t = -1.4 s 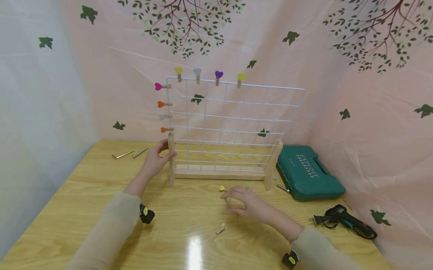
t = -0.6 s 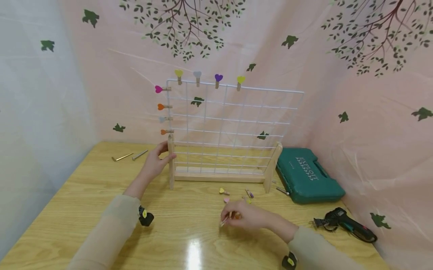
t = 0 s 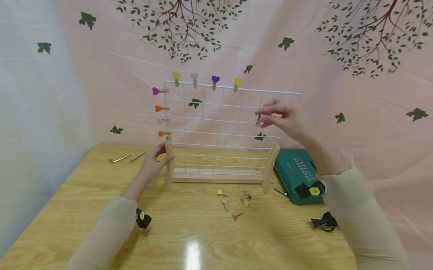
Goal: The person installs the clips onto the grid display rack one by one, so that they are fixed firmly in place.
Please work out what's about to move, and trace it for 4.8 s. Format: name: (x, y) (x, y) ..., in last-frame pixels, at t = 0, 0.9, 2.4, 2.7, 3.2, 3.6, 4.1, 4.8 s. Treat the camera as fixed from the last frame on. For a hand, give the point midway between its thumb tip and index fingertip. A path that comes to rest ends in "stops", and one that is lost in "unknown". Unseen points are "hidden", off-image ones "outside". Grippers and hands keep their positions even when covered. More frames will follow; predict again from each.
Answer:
yellow heart clip: (258, 120) (257, 88) stops
yellow heart clip: (222, 193) (222, 193) (222, 193) (221, 193) (230, 175) (269, 122) (285, 83) (276, 89)
right hand: (258, 118) (256, 81) (221, 192) (219, 194) (228, 177) (269, 118) (286, 74) (279, 80)

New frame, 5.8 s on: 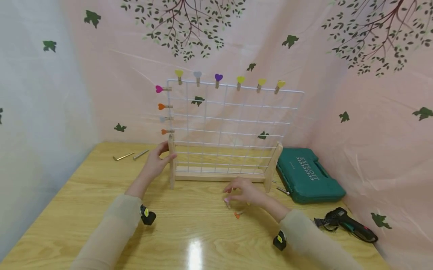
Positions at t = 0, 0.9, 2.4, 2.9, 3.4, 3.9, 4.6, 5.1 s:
light pink heart clip: (227, 202) (229, 202) (297, 89) stops
orange heart clip: (239, 215) (239, 215) (239, 215) (239, 215) (239, 215) (238, 214) (241, 191) (284, 141)
right hand: (226, 195) (229, 200) (298, 81) (295, 85) (250, 161) (238, 213) (240, 193) (281, 142)

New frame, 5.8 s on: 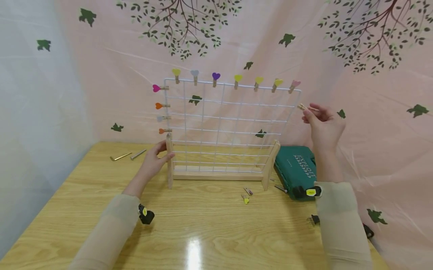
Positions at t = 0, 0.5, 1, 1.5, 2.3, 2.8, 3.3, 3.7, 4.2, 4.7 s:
purple heart clip: (248, 192) (248, 192) (248, 192) (248, 192) (250, 190) (266, 159) (298, 124) (294, 120) stops
right hand: (309, 107) (303, 100) (282, 128) (249, 180) (249, 192) (266, 158) (304, 124) (299, 119) (296, 119) (296, 118)

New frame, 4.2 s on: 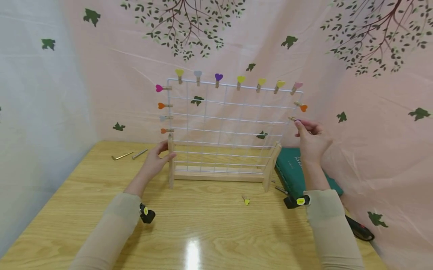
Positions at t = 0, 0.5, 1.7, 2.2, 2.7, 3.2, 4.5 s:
yellow heart clip: (246, 200) (246, 200) (246, 200) (247, 200) (247, 195) (277, 158) (287, 135)
right hand: (299, 121) (299, 120) (247, 187) (247, 201) (249, 196) (278, 162) (288, 139)

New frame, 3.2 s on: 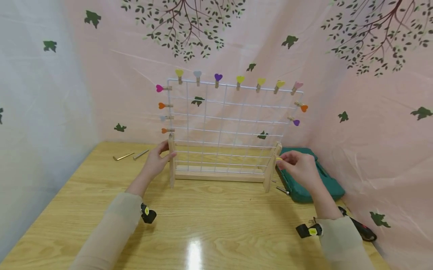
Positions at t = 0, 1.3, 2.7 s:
yellow heart clip: (277, 158) (287, 135) (287, 133)
right hand: (279, 162) (288, 139) (291, 136)

